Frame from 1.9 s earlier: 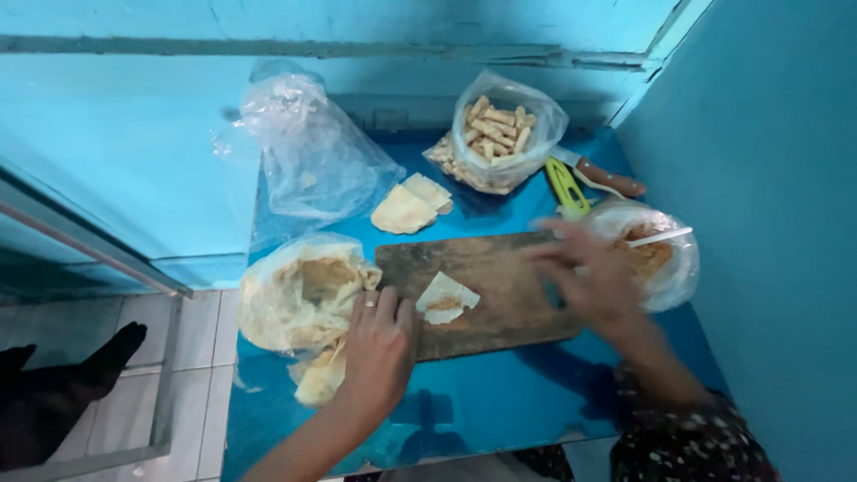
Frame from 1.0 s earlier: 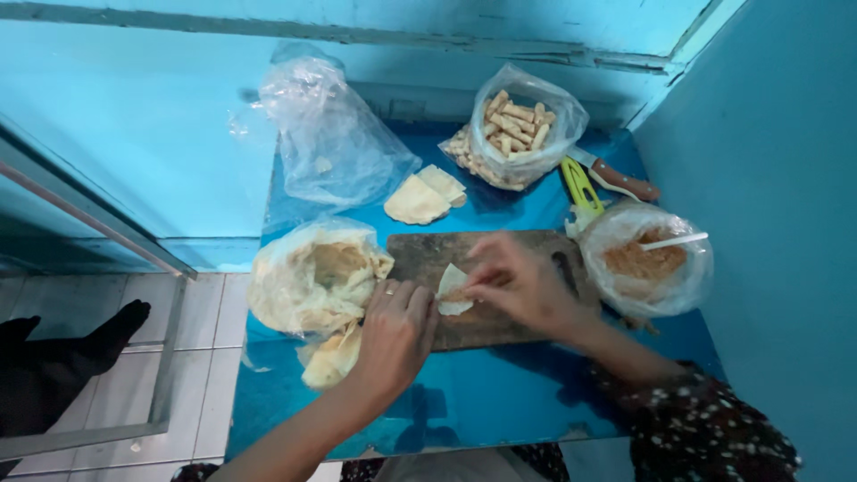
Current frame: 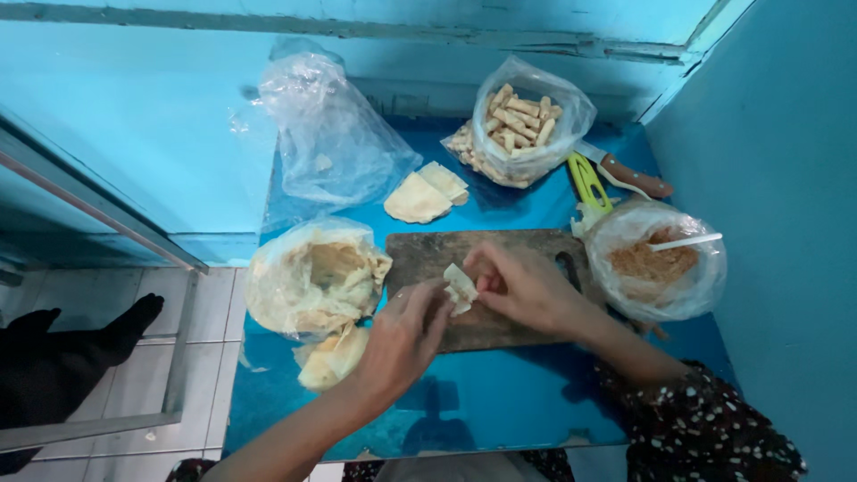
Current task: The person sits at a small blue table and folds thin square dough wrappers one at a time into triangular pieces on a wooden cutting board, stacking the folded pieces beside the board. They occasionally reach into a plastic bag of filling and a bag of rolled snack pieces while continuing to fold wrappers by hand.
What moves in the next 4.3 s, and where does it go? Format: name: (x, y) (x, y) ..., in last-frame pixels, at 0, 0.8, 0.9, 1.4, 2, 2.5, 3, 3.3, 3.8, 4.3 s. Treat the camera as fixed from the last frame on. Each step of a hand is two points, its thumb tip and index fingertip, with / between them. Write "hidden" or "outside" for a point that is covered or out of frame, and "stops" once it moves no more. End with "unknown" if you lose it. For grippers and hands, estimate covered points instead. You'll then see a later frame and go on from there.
left hand: (445, 310)/(441, 287) (436, 319)/(451, 287) (436, 323)/(445, 301) (443, 322)/(445, 306) (447, 297)/(445, 290) (442, 303)/(441, 287) (448, 306)/(447, 288) (444, 314)/(453, 285) (444, 300)/(446, 279) (442, 297)/(447, 273)
right hand: (481, 297)/(475, 267) (469, 296)/(465, 260) (467, 296)/(465, 273) (474, 304)/(467, 272) (462, 294)/(466, 266) (466, 303)/(471, 272) (469, 301)/(466, 283) (464, 298)/(467, 281) (465, 296)/(467, 283) (465, 287)/(464, 275)

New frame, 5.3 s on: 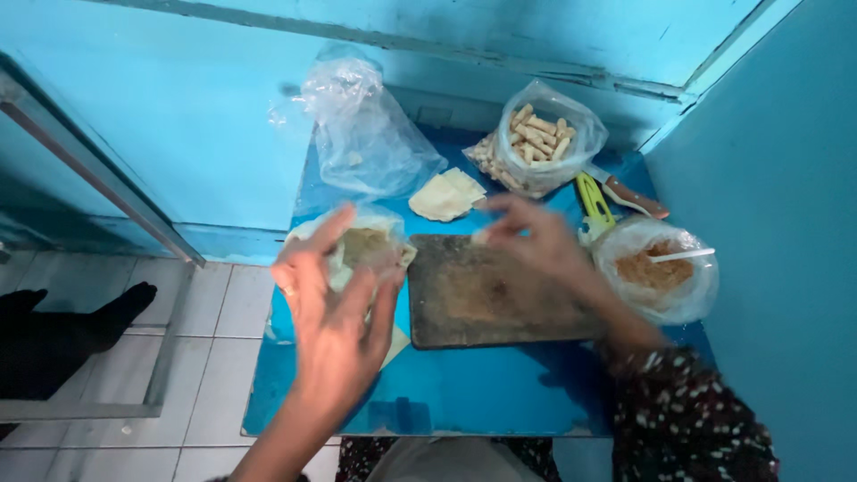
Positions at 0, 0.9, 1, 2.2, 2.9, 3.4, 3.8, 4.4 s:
thick stack of dough wrappers: (394, 344) (404, 299) (455, 292) (381, 348) (360, 357) stops
thin dough wrapper: hidden hidden hidden (532, 285) (503, 290) (481, 276) stops
left hand: (392, 285)/(389, 271) (388, 279)/(401, 287) (433, 257)/(445, 269) (417, 339)/(409, 326) (476, 264)/(507, 273) (465, 274)/(487, 271) (464, 284)/(479, 274) (464, 279)/(481, 280)
right hand: (488, 241)/(485, 208) (484, 286)/(463, 248) (485, 299)/(468, 241) (533, 278)/(529, 241) (539, 305)/(530, 304) (495, 299)/(506, 260) (500, 289)/(504, 256) (503, 288)/(504, 254)

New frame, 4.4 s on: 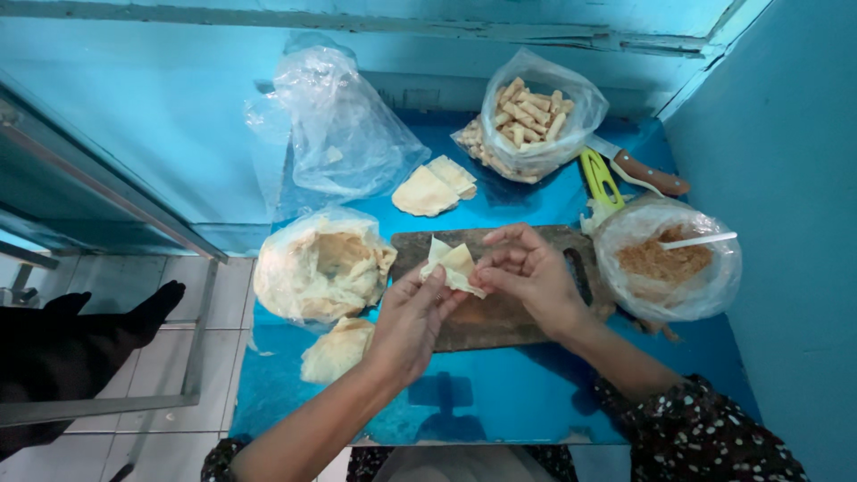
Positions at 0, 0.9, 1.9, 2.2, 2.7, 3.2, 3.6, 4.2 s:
thin dough wrapper: hidden hidden (503, 272) (468, 276) (444, 283) (426, 274) (428, 286) (428, 286)
thin dough wrapper: (453, 266) (453, 278) (380, 302) (397, 317) (365, 347) (381, 354) (411, 339) (420, 334)
left hand: (439, 269)/(459, 268) (453, 302)/(463, 256) (363, 338)/(372, 278) (374, 347)/(390, 289) (344, 379)/(362, 320) (358, 379)/(373, 327) (378, 348)/(402, 312) (389, 343)/(412, 303)
right hand: (482, 275)/(484, 239) (469, 299)/(473, 263) (541, 244)/(509, 225) (473, 267)/(468, 249) (482, 293)/(465, 267) (435, 301)/(425, 275) (453, 295)/(448, 264) (447, 374)/(428, 345)

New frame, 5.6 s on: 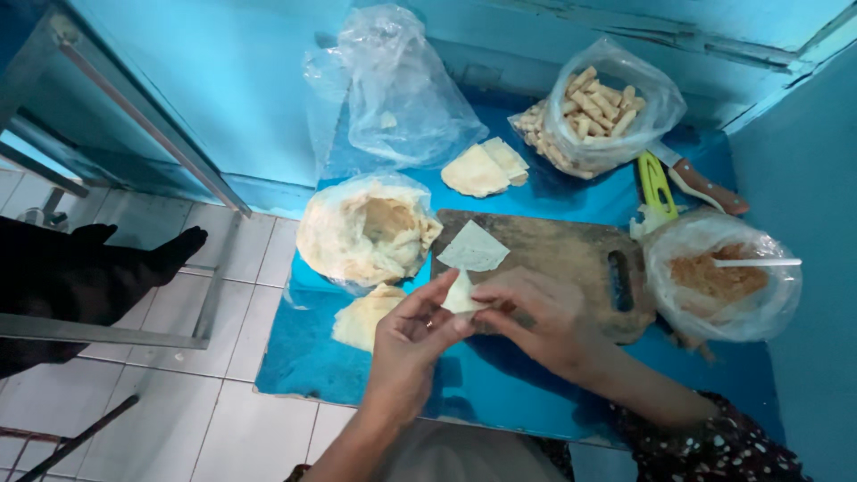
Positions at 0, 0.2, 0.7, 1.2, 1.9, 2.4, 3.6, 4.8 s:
thin dough wrapper: hidden hidden (493, 260) (470, 270) stops
thin dough wrapper: (462, 295) (457, 306) (440, 315) (388, 343) (460, 335) (474, 309) (472, 311) (491, 354)
left hand: (459, 320)/(452, 280) (457, 322)/(437, 271) (421, 340)/(411, 292) (369, 360)/(364, 319) (439, 348)/(440, 321) (460, 318)/(455, 283) (464, 339)/(454, 310) (465, 353)/(467, 355)
right hand: (480, 317)/(479, 291) (481, 330)/(478, 297) (525, 253)/(517, 243) (493, 310)/(475, 284) (490, 331)/(467, 287) (487, 303)/(479, 259) (500, 331)/(485, 307) (511, 351)/(499, 295)

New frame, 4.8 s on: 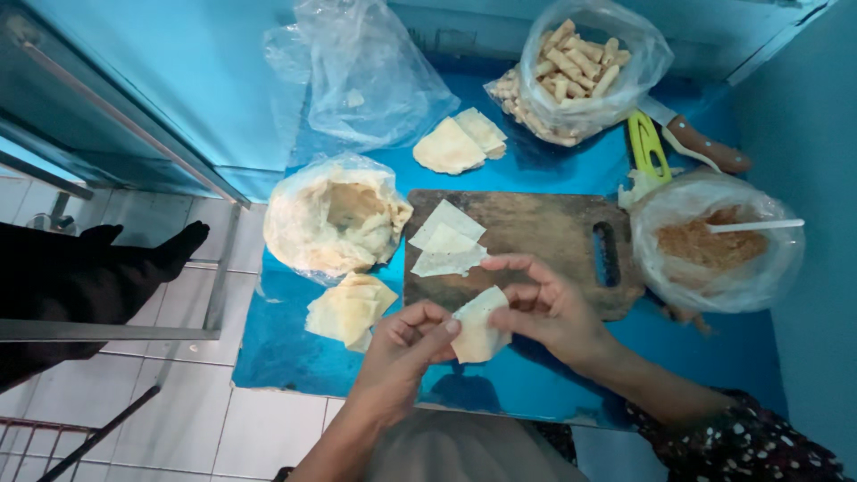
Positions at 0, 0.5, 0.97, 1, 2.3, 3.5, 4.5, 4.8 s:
thin dough wrapper: (479, 325) (477, 322) (471, 331) (472, 334) (455, 277) (454, 284) stops
left hand: (453, 325)/(455, 328) (455, 340)/(453, 319) (445, 349)/(452, 320) (448, 352)/(454, 321) (443, 317)/(444, 285) (437, 274)/(439, 247) (449, 273)/(449, 249) (448, 275)/(448, 253)
right hand: (499, 322)/(486, 266) (502, 330)/(486, 270) (506, 331)/(485, 271) (505, 333)/(483, 272) (483, 304)/(477, 287) (407, 160)/(384, 164) (504, 237)/(468, 212) (499, 235)/(462, 192)

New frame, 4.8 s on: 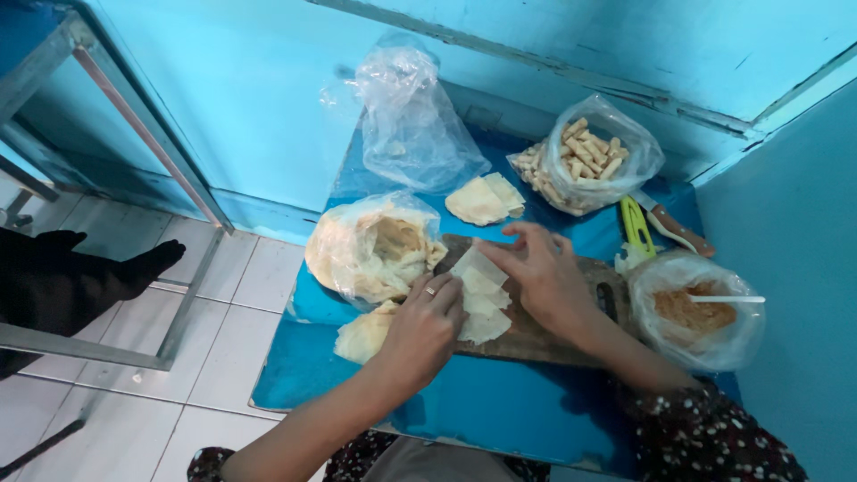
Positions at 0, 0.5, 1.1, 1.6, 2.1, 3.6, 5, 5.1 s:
left hand: (456, 322)/(458, 301) (464, 321)/(462, 295) (459, 320)/(458, 300) (442, 331)/(449, 309) (414, 347)/(409, 330) (446, 341)/(434, 330) (460, 348)/(467, 329) (463, 350)/(470, 328)
right hand: (504, 290)/(478, 247) (510, 318)/(474, 291) (434, 213)/(424, 210) (553, 276)/(575, 231) (641, 317)/(652, 286) (498, 354)/(481, 318) (499, 336)/(507, 289) (496, 337)/(507, 291)

